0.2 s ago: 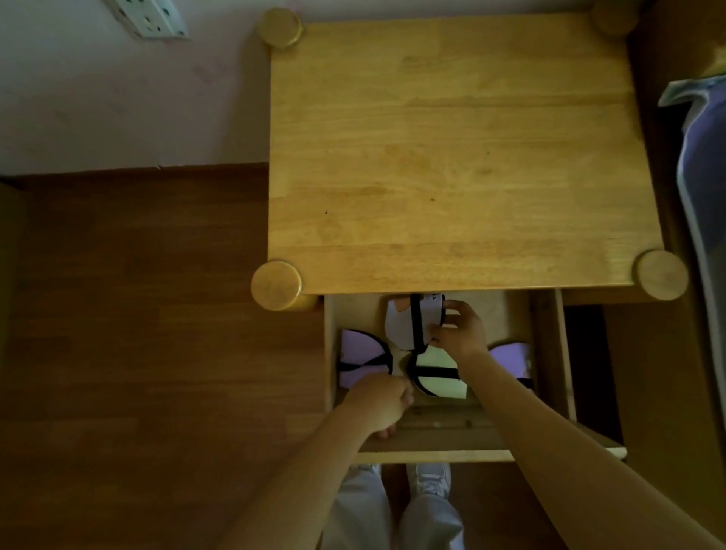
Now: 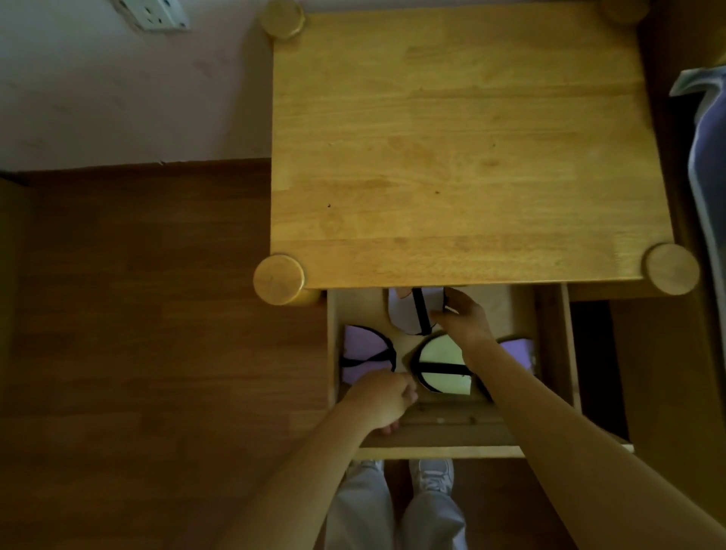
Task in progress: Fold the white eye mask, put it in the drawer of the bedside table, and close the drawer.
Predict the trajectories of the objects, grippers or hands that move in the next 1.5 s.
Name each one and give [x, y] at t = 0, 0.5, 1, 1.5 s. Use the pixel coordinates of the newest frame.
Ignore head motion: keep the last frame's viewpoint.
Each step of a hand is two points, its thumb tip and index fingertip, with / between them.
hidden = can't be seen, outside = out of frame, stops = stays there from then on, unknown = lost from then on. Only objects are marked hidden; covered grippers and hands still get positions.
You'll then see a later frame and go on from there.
wooden drawer: [454, 417] [456, 416] [458, 346] [451, 307]
left hand: [416, 389]/[415, 387] [445, 470]/[434, 420] [437, 384]/[447, 280] [418, 326]/[441, 265]
right hand: [435, 315]/[444, 294] [467, 352]/[452, 316] [472, 372]/[477, 291] [473, 313]/[470, 260]

